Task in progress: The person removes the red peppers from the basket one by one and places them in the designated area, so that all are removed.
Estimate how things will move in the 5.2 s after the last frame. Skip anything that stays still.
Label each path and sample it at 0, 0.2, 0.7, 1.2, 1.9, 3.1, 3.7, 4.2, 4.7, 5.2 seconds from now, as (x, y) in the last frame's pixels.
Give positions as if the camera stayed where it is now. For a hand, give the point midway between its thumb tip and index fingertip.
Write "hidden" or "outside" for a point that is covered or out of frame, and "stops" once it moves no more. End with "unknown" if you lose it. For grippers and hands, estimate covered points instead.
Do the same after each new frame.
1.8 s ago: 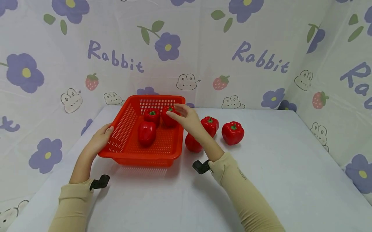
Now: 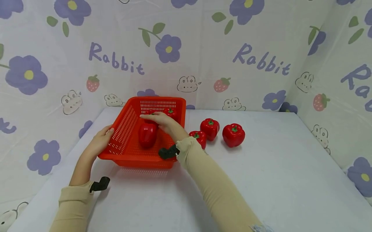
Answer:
red bell pepper: (148, 135) (148, 135) (148, 135) (146, 136) (147, 131) (164, 108) (201, 103) (231, 111) (239, 118) (244, 119)
right hand: (155, 115) (153, 116) (154, 123) (158, 127) (158, 124) (173, 105) (208, 101) (235, 108) (241, 117) (246, 117)

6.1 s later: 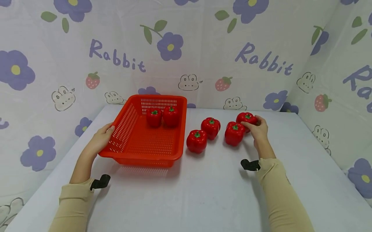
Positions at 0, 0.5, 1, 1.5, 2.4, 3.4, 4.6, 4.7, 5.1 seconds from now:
right hand: (248, 118) (248, 117) (248, 113) (242, 104) (211, 98) (177, 102) (171, 112) stops

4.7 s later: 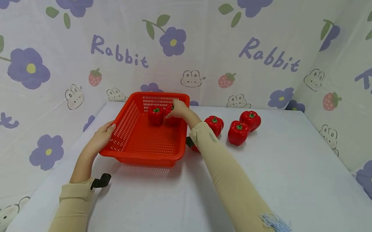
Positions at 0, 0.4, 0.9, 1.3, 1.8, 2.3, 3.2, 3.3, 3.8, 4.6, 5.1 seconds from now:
red bell pepper: (171, 114) (171, 115) (168, 116) (178, 104) (208, 98) (227, 117) (224, 140) (224, 141) (224, 146) stops
right hand: (173, 111) (174, 111) (171, 112) (180, 100) (210, 94) (226, 111) (223, 130) (222, 131) (220, 136) (221, 129) (216, 117)

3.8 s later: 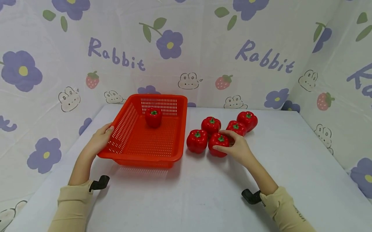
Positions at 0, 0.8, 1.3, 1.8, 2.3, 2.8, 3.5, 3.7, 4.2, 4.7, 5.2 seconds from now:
right hand: (217, 137) (218, 130) (213, 118) (202, 109) (189, 103) (178, 98) (164, 89) (161, 90) (159, 97) (159, 103) (161, 106)

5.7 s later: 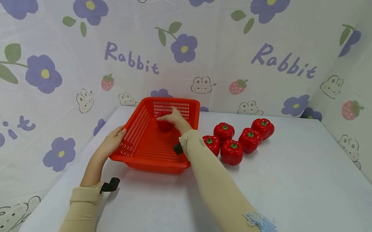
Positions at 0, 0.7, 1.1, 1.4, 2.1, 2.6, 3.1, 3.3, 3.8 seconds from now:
red bell pepper: (164, 122) (165, 124) (166, 118) (165, 115) (171, 108) (202, 114) (251, 131) (266, 140) (272, 160)
right hand: (170, 112) (172, 117) (171, 112) (171, 109) (178, 103) (208, 107) (253, 121) (267, 131) (273, 149)

